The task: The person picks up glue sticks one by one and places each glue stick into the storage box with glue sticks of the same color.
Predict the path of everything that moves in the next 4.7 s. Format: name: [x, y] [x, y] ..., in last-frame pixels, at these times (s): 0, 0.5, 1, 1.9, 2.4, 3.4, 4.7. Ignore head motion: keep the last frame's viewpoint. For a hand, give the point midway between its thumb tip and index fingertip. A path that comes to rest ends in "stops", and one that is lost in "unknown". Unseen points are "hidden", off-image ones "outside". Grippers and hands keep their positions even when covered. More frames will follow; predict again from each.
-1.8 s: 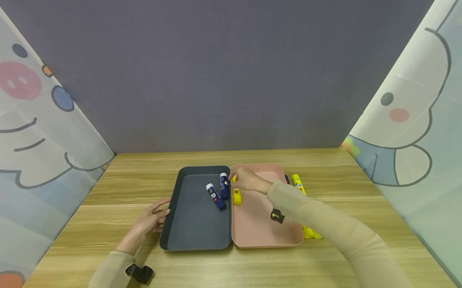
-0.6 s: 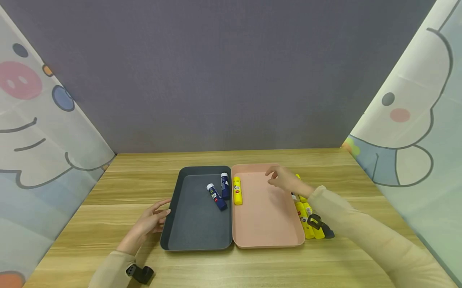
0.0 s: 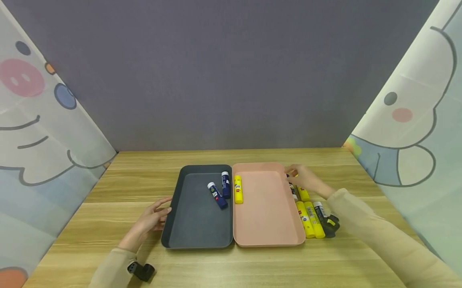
yellow glue stick: [302, 190] [302, 190] [302, 188] [302, 187] [301, 187] [302, 182] [281, 176]
right hand: [288, 177] [297, 182] [304, 184] [305, 188] [304, 189] [306, 183] [282, 176]

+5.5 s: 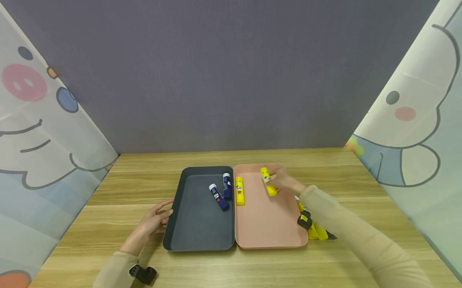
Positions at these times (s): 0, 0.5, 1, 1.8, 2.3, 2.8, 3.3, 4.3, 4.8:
yellow glue stick: [269, 182] [266, 184] [265, 185] [261, 188] [248, 190] stops
right hand: [269, 182] [267, 184] [265, 186] [264, 187] [266, 185] [272, 184] [281, 186] [304, 192] [318, 199]

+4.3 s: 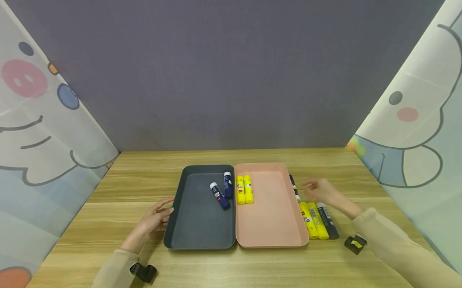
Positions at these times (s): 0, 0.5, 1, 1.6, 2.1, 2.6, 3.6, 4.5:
dark blue glue stick with white end: [328, 220] [328, 220] [328, 220] [328, 220] [327, 222] [326, 222] [326, 218] [308, 207]
right hand: [305, 192] [319, 199] [329, 206] [333, 213] [332, 215] [331, 216] [331, 211] [311, 199]

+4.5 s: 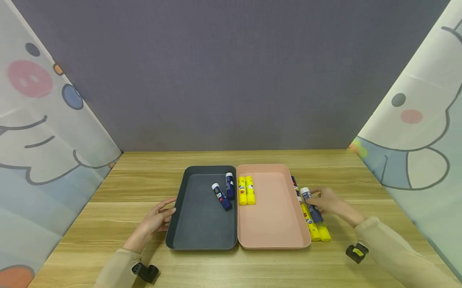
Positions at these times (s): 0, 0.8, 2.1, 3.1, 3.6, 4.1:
dark blue glue stick with white end: [312, 206] [287, 199] [247, 193] [222, 196] [214, 199] [211, 203]
right hand: [313, 201] [285, 194] [244, 190] [217, 196] [207, 198] [204, 203]

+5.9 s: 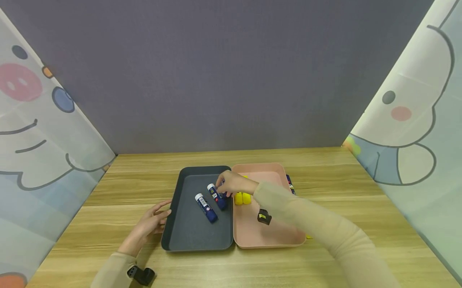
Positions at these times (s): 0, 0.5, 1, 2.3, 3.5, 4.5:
yellow glue stick: [310, 210] [310, 210] [310, 210] [310, 210] [310, 210] [314, 219]
right hand: [215, 193] [238, 185] [254, 186] [302, 195] [322, 212] [317, 216]

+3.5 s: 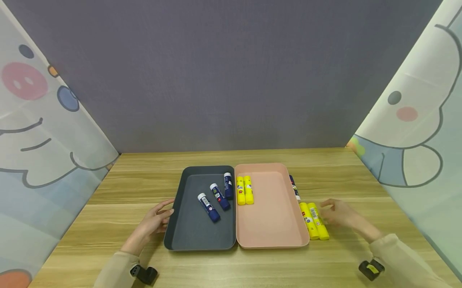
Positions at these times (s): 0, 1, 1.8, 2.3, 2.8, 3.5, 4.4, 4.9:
yellow glue stick: [318, 221] [319, 220] [319, 220] [318, 212] [309, 202] [290, 192] [274, 187] [271, 190]
right hand: [325, 213] [321, 217] [323, 216] [322, 209] [312, 199] [291, 188] [273, 184] [270, 186]

